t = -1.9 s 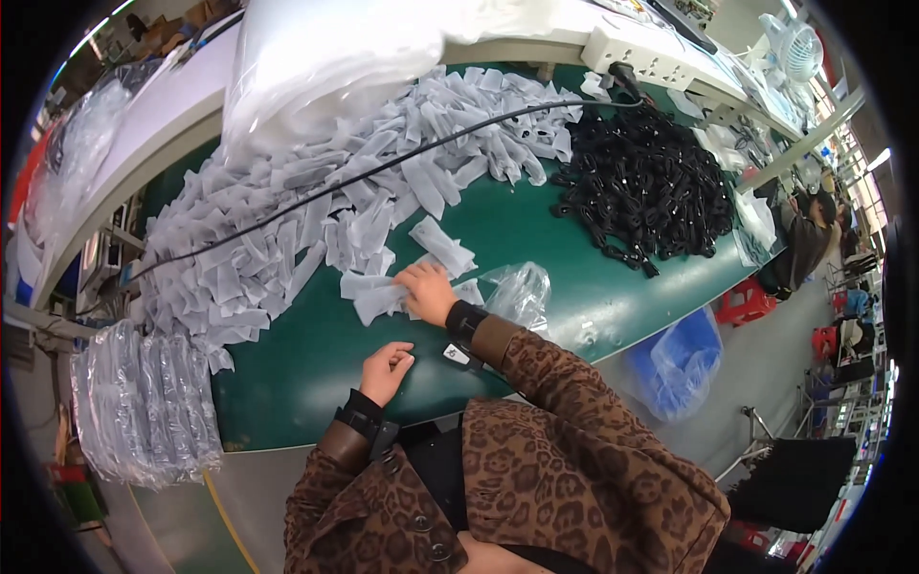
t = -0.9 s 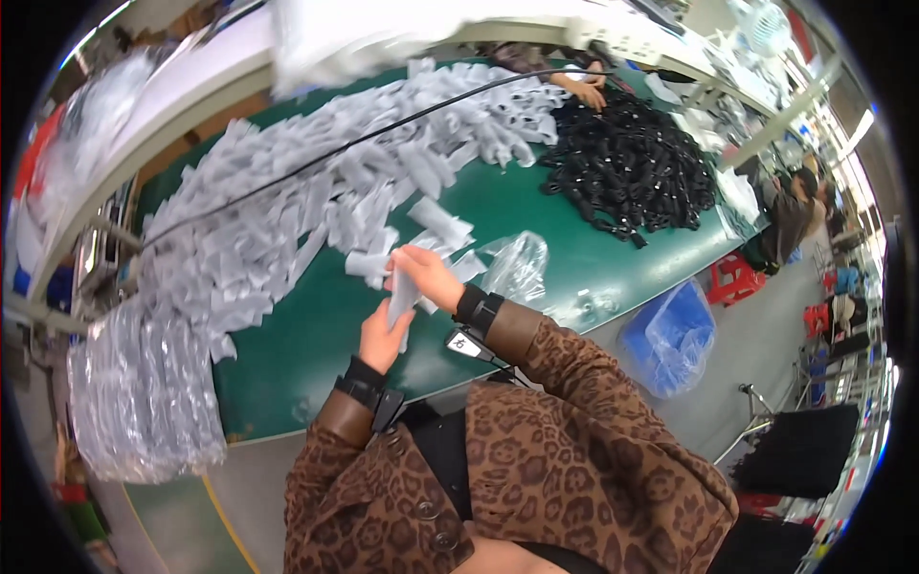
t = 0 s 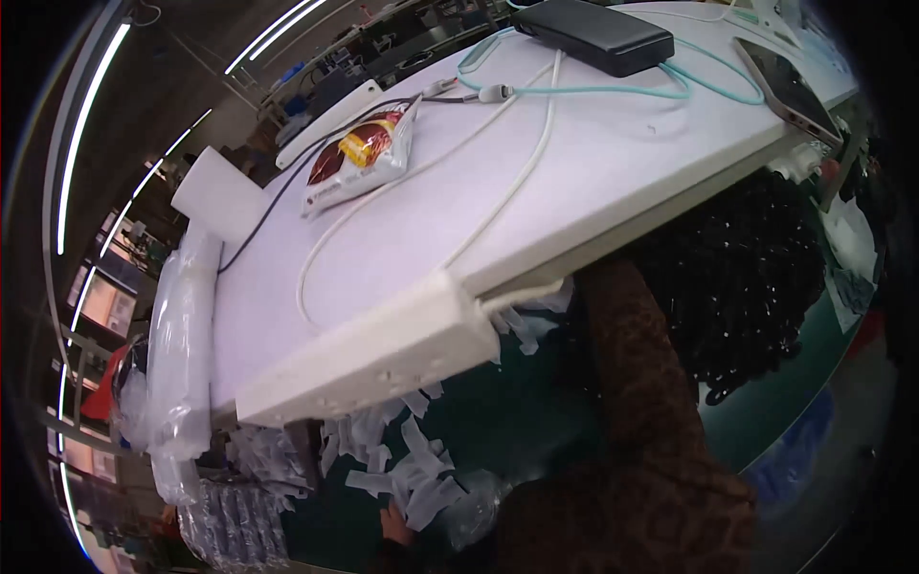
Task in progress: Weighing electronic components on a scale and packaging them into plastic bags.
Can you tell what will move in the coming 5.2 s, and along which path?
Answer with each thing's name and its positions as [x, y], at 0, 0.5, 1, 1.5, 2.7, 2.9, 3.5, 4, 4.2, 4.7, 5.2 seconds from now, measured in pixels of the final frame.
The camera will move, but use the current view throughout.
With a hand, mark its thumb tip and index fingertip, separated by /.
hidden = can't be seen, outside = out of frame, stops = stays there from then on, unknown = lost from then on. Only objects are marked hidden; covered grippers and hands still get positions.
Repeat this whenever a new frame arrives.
cable in frosted sleeve: hidden hidden hidden hidden [414, 473] [414, 473] [413, 478] [383, 508] [377, 515] [419, 556] [442, 554]
cable in frosted sleeve: [368, 482] [368, 482] [368, 482] [368, 482] [368, 482] [368, 482] [368, 482] [368, 482] [368, 482] [403, 525] [419, 545]
cable in frosted sleeve: hidden hidden hidden hidden hidden hidden [519, 313] [410, 491] [409, 494] [392, 500] [392, 500]
left hand: [411, 518]/[388, 499] [411, 527]/[385, 501] [412, 520]/[390, 488] [410, 522]/[390, 490] [422, 503]/[406, 480] [421, 502]/[405, 479] [415, 503]/[404, 489] [389, 528]/[384, 519] [383, 534]/[378, 526] [412, 564]/[403, 554] [425, 554]/[421, 546]
right hand: [541, 216]/[551, 204] [525, 289]/[533, 271] [440, 320]/[454, 300] [509, 252]/[519, 237] [557, 286]/[559, 275] [563, 300]/[562, 286] [515, 340]/[525, 318] [428, 498]/[432, 486] [430, 493]/[429, 484] [434, 516]/[430, 510] [445, 534]/[440, 535]

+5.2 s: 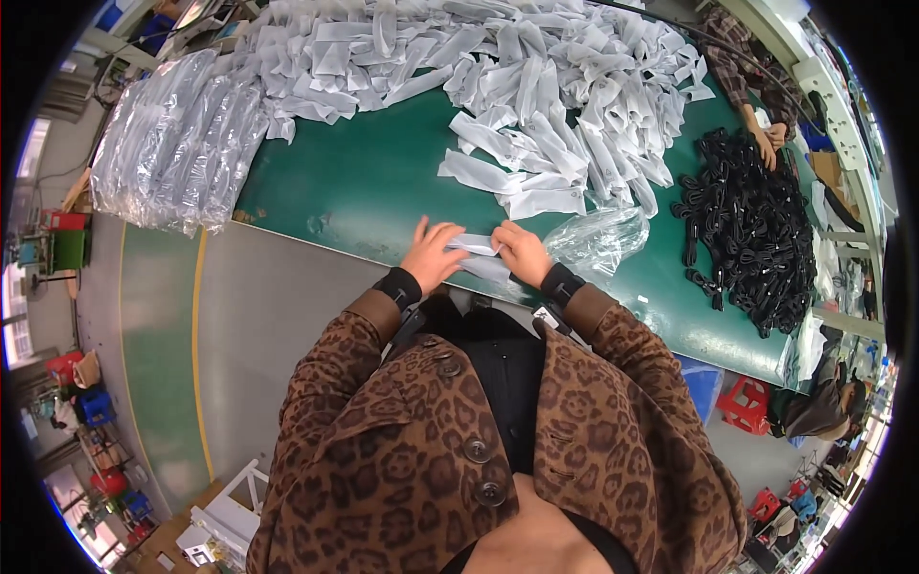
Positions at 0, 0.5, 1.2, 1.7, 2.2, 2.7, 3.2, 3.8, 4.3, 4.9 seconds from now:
cable in frosted sleeve: [485, 270] [472, 254] [474, 259] [466, 261] [466, 267] [466, 280] [473, 284] [500, 298] hidden hidden
cable in frosted sleeve: [477, 172] [468, 169] [481, 234] [473, 233] hidden hidden hidden hidden hidden hidden
cable in frosted sleeve: hidden hidden [475, 137] [474, 203] [475, 234] [484, 247] hidden hidden hidden hidden
cable in frosted sleeve: hidden hidden hidden [559, 205] [559, 205] [550, 234] [532, 231] [535, 253] hidden hidden
left hand: [456, 263]/[469, 247] [444, 259]/[456, 234] [445, 265]/[458, 231] [440, 266]/[453, 231] [439, 268]/[455, 237] [442, 275]/[471, 236] [449, 276]/[486, 242] [481, 280]/[521, 257] [490, 280]/[529, 253] [509, 260]/[532, 227]
right hand: [502, 247]/[498, 244] [502, 190]/[506, 186] [480, 136]/[475, 126] [513, 198]/[511, 205] [518, 213]/[534, 211] [543, 250]/[564, 237] [535, 259]/[551, 265] [552, 272]/[556, 263] [515, 284]/[538, 252] [511, 275]/[535, 234]

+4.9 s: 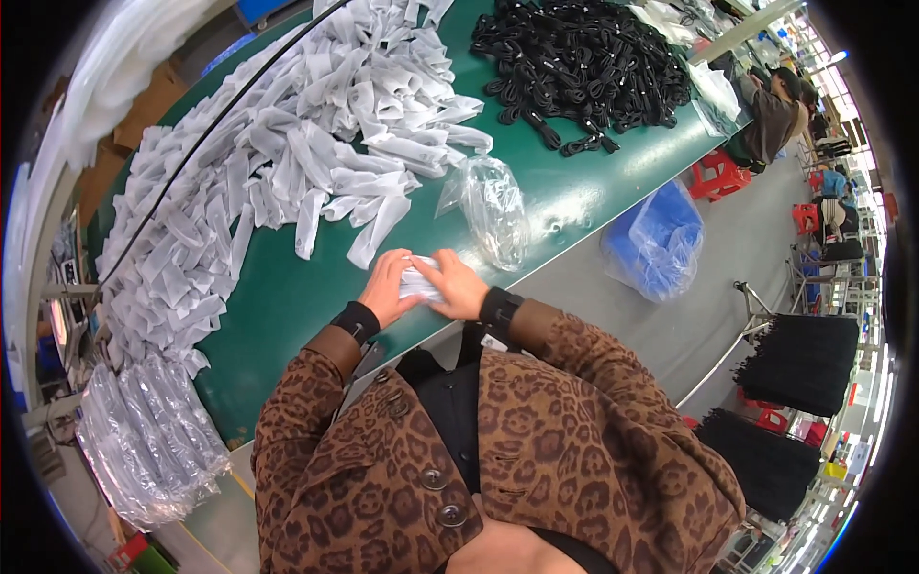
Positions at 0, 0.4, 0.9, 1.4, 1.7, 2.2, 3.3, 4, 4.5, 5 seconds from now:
clear plastic bag: [490, 208] [483, 189] [510, 202] [579, 188] [564, 209] [536, 197] [541, 177] stops
stack of sleeved cables: [419, 281] [511, 215] [511, 194] [562, 170] [562, 178] [527, 152] stops
cable in frosted sleeve: hidden hidden hidden hidden hidden hidden [336, 276] [400, 282] [415, 297] [418, 299]
cable in frosted sleeve: hidden hidden hidden hidden hidden hidden hidden [389, 239] [400, 280] [413, 275]
left hand: [421, 292]/[410, 254] [468, 206]/[458, 204] [497, 205]/[497, 198] [558, 250]/[573, 249] [543, 261]/[549, 249] [537, 282]/[540, 280] [341, 273]/[333, 270] [385, 307]/[380, 291] [386, 305]/[385, 294] [387, 314]/[389, 279]
right hand: [434, 301]/[417, 257] [508, 247]/[518, 199] [507, 211]/[496, 204] [533, 182]/[536, 160] [547, 205]/[571, 170] [516, 176]/[537, 140] [391, 191]/[392, 168] [416, 235]/[415, 229] [418, 263]/[417, 258] [367, 211]/[353, 207]

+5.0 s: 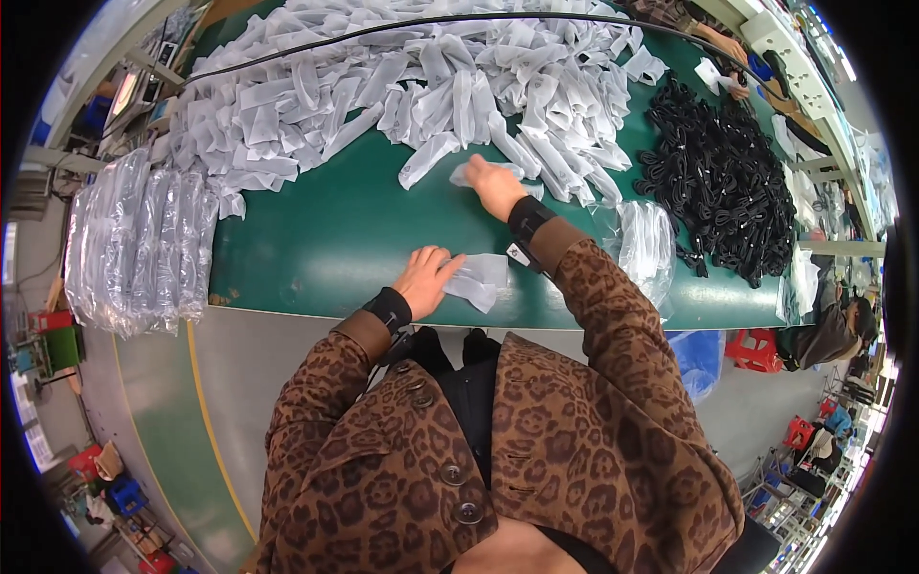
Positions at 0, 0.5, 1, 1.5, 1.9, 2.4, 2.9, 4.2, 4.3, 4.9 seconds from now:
cable in frosted sleeve: [472, 290] [477, 296] [476, 306] [479, 308] [480, 309] [480, 306] [478, 309] [459, 301] [459, 301] hidden
cable in frosted sleeve: [474, 172] [482, 237] [486, 229] [472, 233] [479, 268] [489, 269] hidden hidden hidden hidden
cable in frosted sleeve: [528, 189] [502, 196] [513, 191] [513, 191] [513, 191] [488, 235] [475, 255] hidden hidden hidden
cable in frosted sleeve: [428, 159] [428, 159] [428, 159] [428, 159] [428, 159] [428, 159] [428, 159] [462, 240] [464, 238] hidden
left hand: [437, 284]/[461, 256] [440, 301]/[463, 270] [441, 310]/[461, 281] [447, 305]/[463, 280] [451, 298]/[462, 272] [459, 299]/[467, 269] [456, 301]/[464, 272] [433, 294]/[446, 252] [433, 294]/[446, 253] [442, 288]/[439, 235]
right hand: [478, 186]/[469, 174] [515, 226]/[518, 220] [515, 231]/[509, 218] [506, 245]/[507, 243] [503, 262]/[506, 257] [520, 235]/[520, 223] [500, 256]/[500, 251] [499, 231]/[499, 229] [505, 228]/[506, 226] [449, 298]/[449, 234]

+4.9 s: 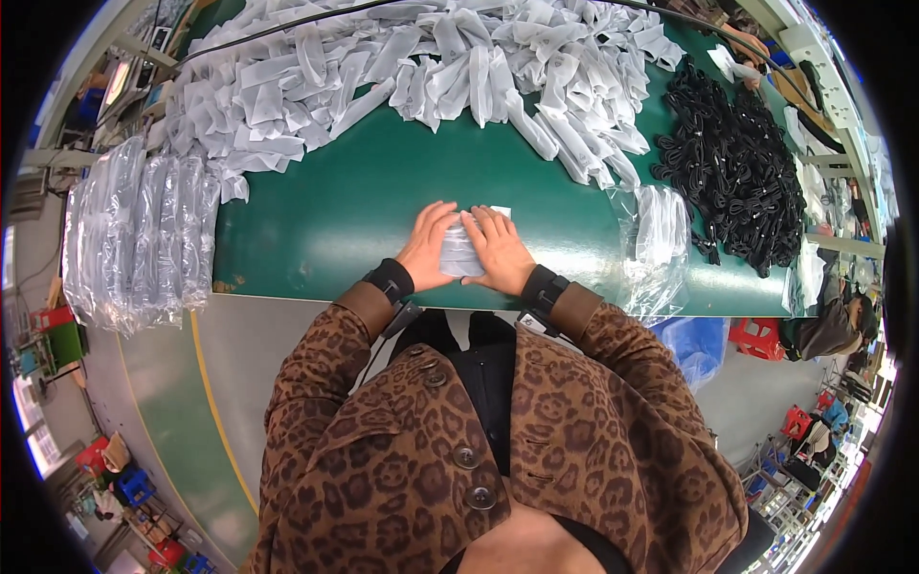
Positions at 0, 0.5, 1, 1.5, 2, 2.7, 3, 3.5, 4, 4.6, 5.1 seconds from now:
clear plastic bag: [656, 247] [656, 247] [656, 247] [658, 247] [653, 241] [635, 236] [637, 233] [627, 248] [641, 229] [633, 232] [633, 232]
stack of sleeved cables: [465, 244] [454, 243] [557, 306] [646, 307] [634, 270] [607, 224] [614, 200] [610, 216] hidden hidden hidden
cable in frosted sleeve: hidden hidden hidden hidden hidden hidden hidden hidden hidden [509, 217] [461, 268]
cable in frosted sleeve: hidden hidden hidden hidden hidden hidden hidden hidden [544, 167] [499, 157] [499, 157]
left hand: [458, 269]/[457, 216] [441, 226]/[444, 205] [526, 232]/[528, 223] [621, 311]/[621, 288] [618, 258]/[614, 254] [626, 300]/[625, 294] [628, 314]/[628, 303] [597, 166]/[619, 154] [508, 171]/[532, 154] [485, 252]/[504, 211] [441, 276]/[436, 260]
right hand: [466, 280]/[467, 214] [465, 268]/[455, 218] [556, 337]/[581, 290] [639, 328]/[649, 302] [634, 284]/[629, 263] [590, 248]/[628, 226] [598, 230]/[625, 208] [640, 331]/[642, 331] [612, 251]/[618, 235] [529, 240]/[528, 239] [482, 201]/[466, 186]

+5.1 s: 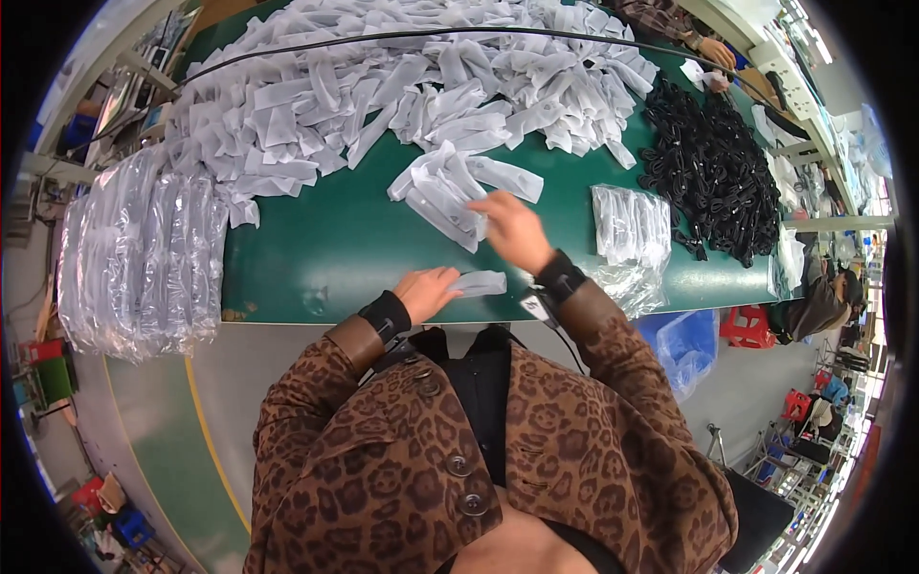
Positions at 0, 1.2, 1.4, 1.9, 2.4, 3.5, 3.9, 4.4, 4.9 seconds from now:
cable in frosted sleeve: [477, 284] [489, 318] [491, 315] [496, 297] [497, 293] [487, 301] [484, 301] stops
cable in frosted sleeve: hidden [465, 250] [461, 231] [478, 266] [495, 275] hidden hidden hidden hidden
cable in frosted sleeve: hidden [464, 188] [464, 188] [464, 188] [467, 199] [469, 276] [473, 285] hidden hidden
cable in frosted sleeve: hidden [419, 236] [419, 236] [419, 236] [419, 236] [419, 236] [419, 236] [449, 263] [460, 271]
left hand: [459, 293]/[452, 278] [471, 330]/[467, 316] [476, 328]/[472, 314] [473, 300]/[470, 289] [471, 306]/[472, 280] [469, 311]/[462, 278] [459, 318]/[456, 281] [455, 315]/[447, 279] [455, 318]/[444, 279]
right hand: [496, 218]/[480, 206] [470, 268]/[451, 248] [462, 247]/[457, 229] [492, 247]/[492, 248] [467, 188]/[454, 177] [485, 274]/[480, 265] [478, 249]/[465, 246] [473, 249]/[463, 248] [428, 228]/[417, 222]

